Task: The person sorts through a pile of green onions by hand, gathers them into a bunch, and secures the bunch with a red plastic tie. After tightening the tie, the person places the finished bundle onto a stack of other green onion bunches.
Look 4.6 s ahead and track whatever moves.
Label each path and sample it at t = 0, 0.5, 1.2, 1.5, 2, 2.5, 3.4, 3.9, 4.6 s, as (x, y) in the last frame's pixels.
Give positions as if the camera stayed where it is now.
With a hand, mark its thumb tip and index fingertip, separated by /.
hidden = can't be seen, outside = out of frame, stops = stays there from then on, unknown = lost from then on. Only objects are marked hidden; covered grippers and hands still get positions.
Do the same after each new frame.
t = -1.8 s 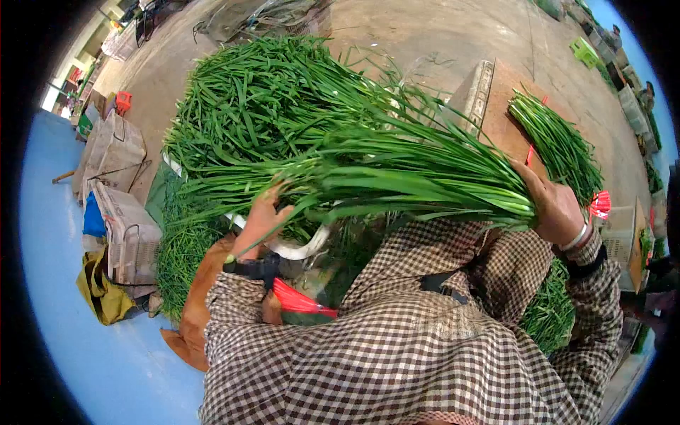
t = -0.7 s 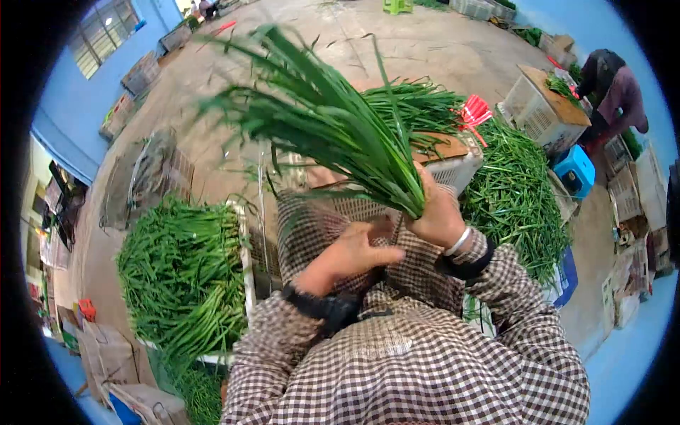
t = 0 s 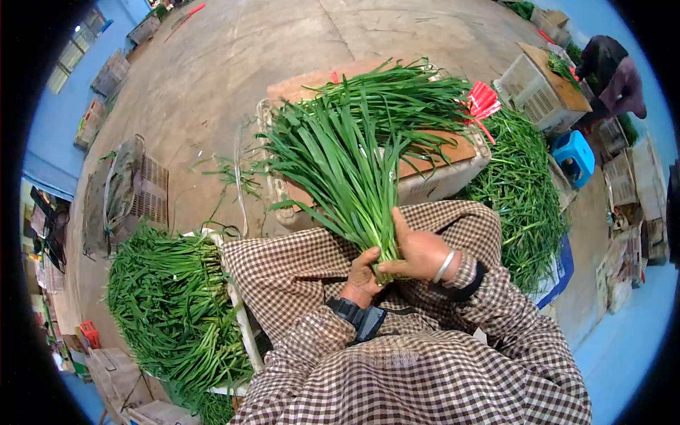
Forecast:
bunch of green onions: (345, 181) (335, 182) (335, 176) (335, 179) (347, 176) (350, 184) (350, 182) (358, 168) (357, 165)
single green onion stalk: hidden hidden hidden hidden (377, 93) (478, 100) (590, 123) hidden hidden
left hand: (373, 244)/(387, 232) (364, 245)/(389, 230) (377, 253)/(387, 243) (378, 254)/(387, 247) (376, 255)/(386, 247) (376, 248)/(383, 249) (382, 249)/(382, 250) (387, 250)/(380, 244) (383, 255)/(366, 246)
right hand: (383, 264)/(399, 206) (361, 164)/(358, 160) (346, 138)/(344, 136) (327, 124)/(338, 132) (376, 63)/(367, 72) (487, 85)/(462, 90) (631, 123)/(631, 123) (417, 80)/(413, 80) (316, 78)/(325, 85)

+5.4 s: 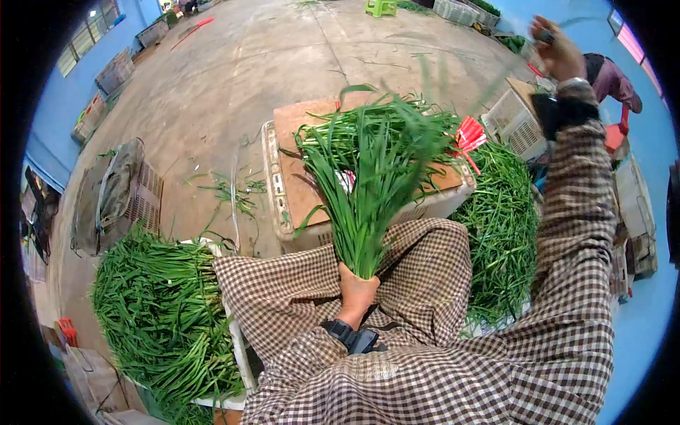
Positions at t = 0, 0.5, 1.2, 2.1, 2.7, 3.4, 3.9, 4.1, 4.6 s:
bunch of green onions: (367, 197) (369, 195) (365, 201) (363, 204) (364, 202) (367, 200) (361, 206) (360, 210) (371, 198)
single green onion stalk: (489, 90) (541, 133) hidden hidden hidden hidden hidden hidden hidden
left hand: (373, 272)/(353, 261) (363, 273)/(348, 257) (361, 270)/(340, 255) (365, 272)/(338, 253) (365, 270)/(341, 253) (369, 272)/(347, 256) (367, 272)/(348, 257) (369, 273)/(347, 254) (375, 271)/(360, 254)
right hand: (548, 19)/(535, 13) (619, 93)/(611, 89) (551, 148)/(546, 149) (400, 169)/(399, 170) (387, 172)/(394, 179) (379, 170)/(387, 178) (377, 186)/(380, 189) (374, 204)/(375, 205) (371, 239)/(371, 228)

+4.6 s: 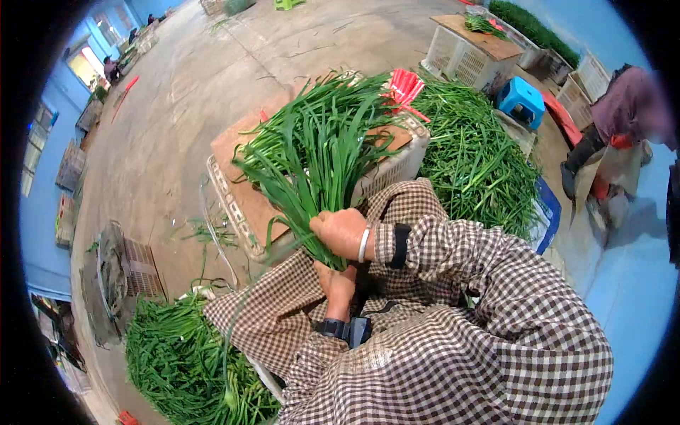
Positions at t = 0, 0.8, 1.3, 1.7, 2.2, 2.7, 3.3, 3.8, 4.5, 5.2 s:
bunch of green onions: (319, 191) (319, 194) (315, 196) (316, 202) (317, 198) (320, 203) (309, 217) stops
left hand: (350, 259)/(330, 248) (354, 254)/(339, 242) (352, 264)/(336, 256) (352, 264)/(338, 254) (355, 264)/(344, 252) (353, 263)/(352, 260) (340, 269)/(355, 252) (335, 268)/(353, 253) (327, 268)/(349, 249) (335, 265)/(352, 249)
right hand: (325, 235)/(321, 224) (322, 268)/(322, 262) (351, 155)/(347, 161) (332, 161)/(337, 164) (328, 237)/(330, 230) (362, 141)/(352, 138) (319, 179)/(315, 173) (304, 201)/(307, 194) (307, 186)/(318, 189) (316, 195)/(320, 189)

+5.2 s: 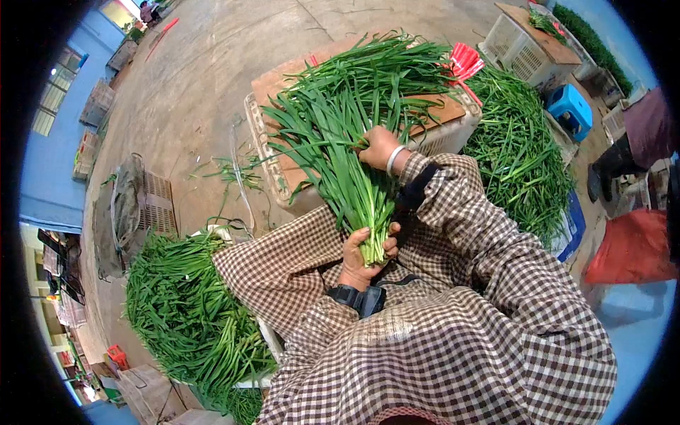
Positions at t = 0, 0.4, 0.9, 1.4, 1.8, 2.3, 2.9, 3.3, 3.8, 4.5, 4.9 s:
bunch of green onions: (345, 170) (343, 168) (346, 158) (356, 155) (357, 159) (340, 165) (362, 194) (347, 207) (335, 153) (407, 154) (382, 132)
thin green onion stalk: hidden hidden hidden hidden (432, 89) (405, 43) (121, 339) hidden hidden hidden hidden
left hand: (367, 225)/(387, 212) (375, 227)/(386, 217) (378, 226)/(386, 225) (374, 227)/(383, 226) (370, 227)/(379, 225) (373, 223)/(381, 224) (373, 222)/(381, 216) (367, 234)/(376, 226) (392, 222)/(381, 203) (425, 247)/(383, 193) (436, 342)/(489, 234)
right hand: (358, 150)/(363, 144) (357, 160)/(362, 157) (366, 174)/(369, 169) (377, 211)/(373, 201) (432, 111)/(426, 109) (450, 103)/(443, 103) (158, 339)/(160, 336) outside/(213, 423) (384, 195)/(375, 197) (412, 196)/(396, 186) (461, 186)/(447, 158)

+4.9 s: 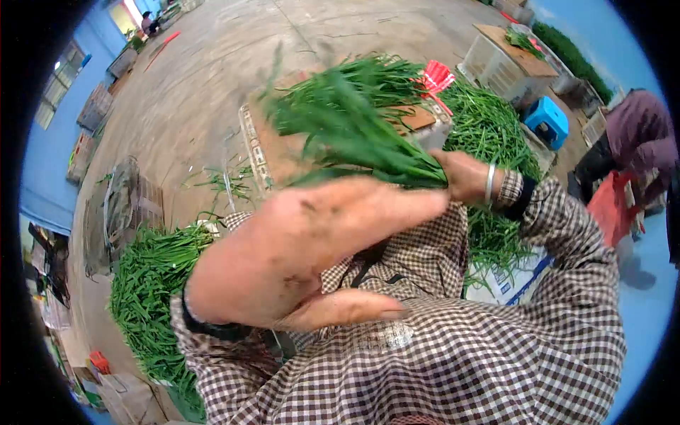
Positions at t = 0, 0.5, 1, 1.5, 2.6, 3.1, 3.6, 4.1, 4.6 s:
bunch of green onions: (356, 133) (386, 193) (387, 236) (398, 245) (400, 211) (409, 209) (409, 207) (412, 207) (415, 208)
left hand: (383, 318)/(429, 191) (414, 86)/(432, 104) (354, 210)/(418, 230) (405, 278)/(413, 266) (396, 237)/(399, 242) (396, 235)/(405, 240) (397, 236)/(406, 245) (397, 236)/(415, 232) (400, 234)/(417, 229)
right hand: (436, 184)/(420, 157) (431, 126)/(402, 108) (430, 166)/(415, 155) (444, 183)/(421, 155) (498, 185)/(487, 180) (488, 182)/(485, 179) (507, 170)/(514, 176) (482, 162)/(478, 155) (487, 169)/(483, 163)

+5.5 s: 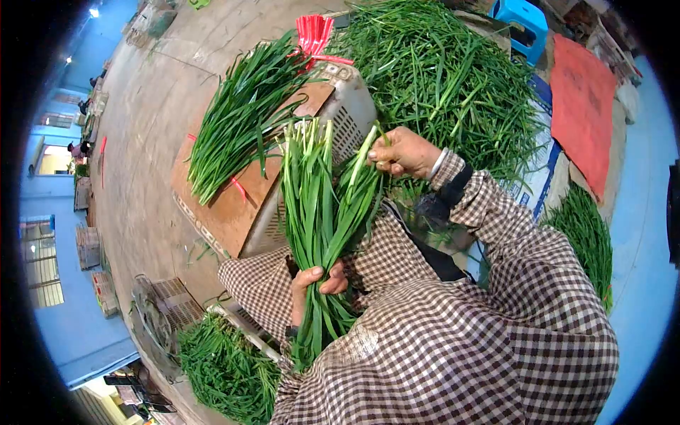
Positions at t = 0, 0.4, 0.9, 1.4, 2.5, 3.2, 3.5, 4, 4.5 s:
left hand: (316, 264)/(336, 249) (319, 267)/(337, 257) (325, 273)/(338, 266) (325, 274)/(336, 259) (332, 274)/(334, 257) (336, 279)/(330, 263) (334, 279)/(325, 261) (311, 263)/(282, 218) (312, 261)/(289, 216)
right hand: (370, 151)/(374, 158) (420, 90)/(433, 79) (373, 128)/(374, 135) (345, 152)/(347, 141) (359, 152)/(361, 157) (339, 139)/(340, 138) (395, 100)/(396, 94) (365, 165)/(365, 151) (359, 167)/(377, 164)

